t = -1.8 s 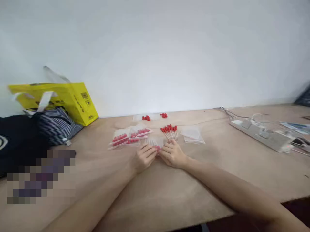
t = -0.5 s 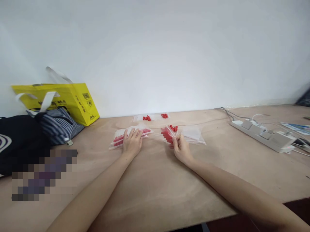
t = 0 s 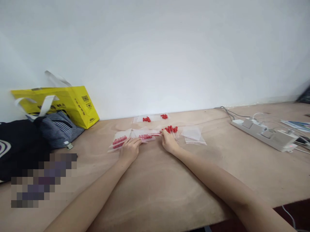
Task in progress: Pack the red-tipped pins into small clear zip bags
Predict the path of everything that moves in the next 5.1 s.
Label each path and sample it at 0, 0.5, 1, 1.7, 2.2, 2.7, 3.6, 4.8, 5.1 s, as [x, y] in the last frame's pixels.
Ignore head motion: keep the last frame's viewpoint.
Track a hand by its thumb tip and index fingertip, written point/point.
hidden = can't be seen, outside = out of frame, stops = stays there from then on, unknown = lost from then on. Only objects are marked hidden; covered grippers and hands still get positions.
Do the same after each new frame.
small clear zip bag: [191, 133] [189, 134] [190, 133] [158, 156] [161, 161] stops
red-tipped pin: hidden hidden hidden hidden hidden hidden [181, 144] [160, 161] [160, 161]
left hand: [138, 143]/[143, 142] [140, 153]/[145, 150] [142, 154]/[146, 153] [144, 156]/[149, 147] [152, 173]/[155, 163] [152, 171]/[158, 162] [155, 172]/[158, 159] stops
right hand: [163, 136]/[160, 137] [185, 130]/[190, 130] [195, 132]/[198, 131] [159, 168]/[158, 169] [172, 133]/[173, 134] unknown

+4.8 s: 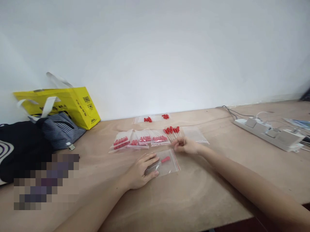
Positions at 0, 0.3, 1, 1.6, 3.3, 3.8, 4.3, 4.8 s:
red-tipped pin: hidden [177, 132] [184, 137] [170, 154] [161, 159] stops
red-tipped pin: hidden hidden hidden hidden [186, 142] [186, 145] [188, 141] [175, 149]
red-tipped pin: hidden hidden hidden hidden [181, 145] [181, 152] stops
right hand: [174, 148]/[172, 145] [172, 127]/[175, 126] [186, 125]/[185, 124] [174, 151]/[175, 150] [182, 135]/[184, 140] [185, 141]/[188, 138] [190, 134]/[193, 134] [180, 140]/[179, 143]

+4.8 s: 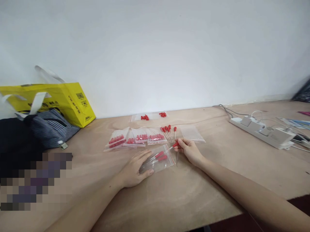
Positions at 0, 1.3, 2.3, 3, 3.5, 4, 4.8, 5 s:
red-tipped pin: [171, 148] [156, 157] hidden hidden hidden hidden hidden hidden
red-tipped pin: [177, 154] [184, 146] [163, 154] hidden hidden hidden hidden hidden
red-tipped pin: [175, 132] [175, 132] [175, 132] [175, 132] [175, 132] [177, 130] [167, 156] [166, 160]
left hand: [152, 171]/[154, 153] [151, 172]/[153, 153] [151, 174]/[154, 148] [151, 173]/[154, 149] [151, 172]/[156, 158] [151, 173]/[161, 162] [151, 169]/[154, 149] [150, 169]/[154, 150]
right hand: [176, 139]/[176, 142] [187, 146]/[188, 147] [168, 152]/[168, 148] [162, 152]/[164, 148] [176, 132]/[177, 130] [174, 128]/[172, 126] [169, 157]/[171, 151] [168, 161]/[172, 157]

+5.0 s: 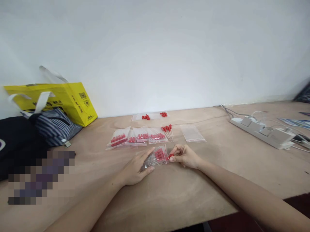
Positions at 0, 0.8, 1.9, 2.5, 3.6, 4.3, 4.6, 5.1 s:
small clear zip bag: [155, 158] [160, 163] [162, 150] [163, 147] [164, 146] [163, 146] [163, 147] [162, 132]
left hand: [151, 167]/[155, 149] [154, 169]/[159, 156] [154, 158]/[157, 160] [158, 156]/[160, 157] [162, 154]/[164, 155] [157, 152]/[158, 152] [151, 154]/[152, 157] [149, 148]/[150, 142]
right hand: [169, 159]/[172, 156] [172, 162]/[171, 159] [172, 156]/[170, 154] [172, 156]/[175, 158] [170, 153]/[169, 154] [170, 153]/[169, 155] [172, 152]/[169, 155] [175, 131]/[175, 134]

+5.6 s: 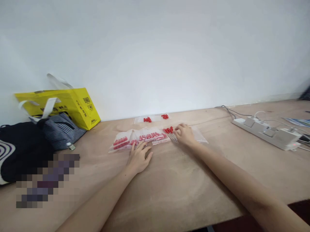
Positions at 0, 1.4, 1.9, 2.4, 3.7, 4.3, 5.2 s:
small clear zip bag: [198, 135] [164, 164] [163, 162] [163, 161] stops
red-tipped pin: hidden [174, 134] [182, 138] [172, 153] [162, 161] stops
red-tipped pin: hidden hidden hidden hidden [176, 132] [171, 152] [161, 159]
left hand: [151, 153]/[152, 149] [161, 168]/[164, 155] [160, 168]/[162, 155] [161, 167]/[162, 155] [156, 171]/[161, 161] [157, 169]/[160, 157] [157, 169]/[161, 158]
right hand: [174, 131]/[175, 132] [172, 133]/[175, 133] [179, 137]/[186, 126] [176, 146]/[176, 144] [174, 130]/[173, 127] [173, 148]/[177, 147] [173, 131]/[174, 126]

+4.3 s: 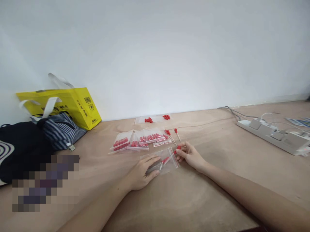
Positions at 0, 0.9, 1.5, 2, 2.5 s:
red-tipped pin: [173, 155] [162, 162] stops
red-tipped pin: [178, 135] [178, 133] [170, 152] [161, 158] [161, 158]
right hand: [175, 150]/[179, 148] [174, 132]/[175, 127] [174, 147]/[175, 147] [175, 140]/[173, 140] [167, 134]/[169, 132]

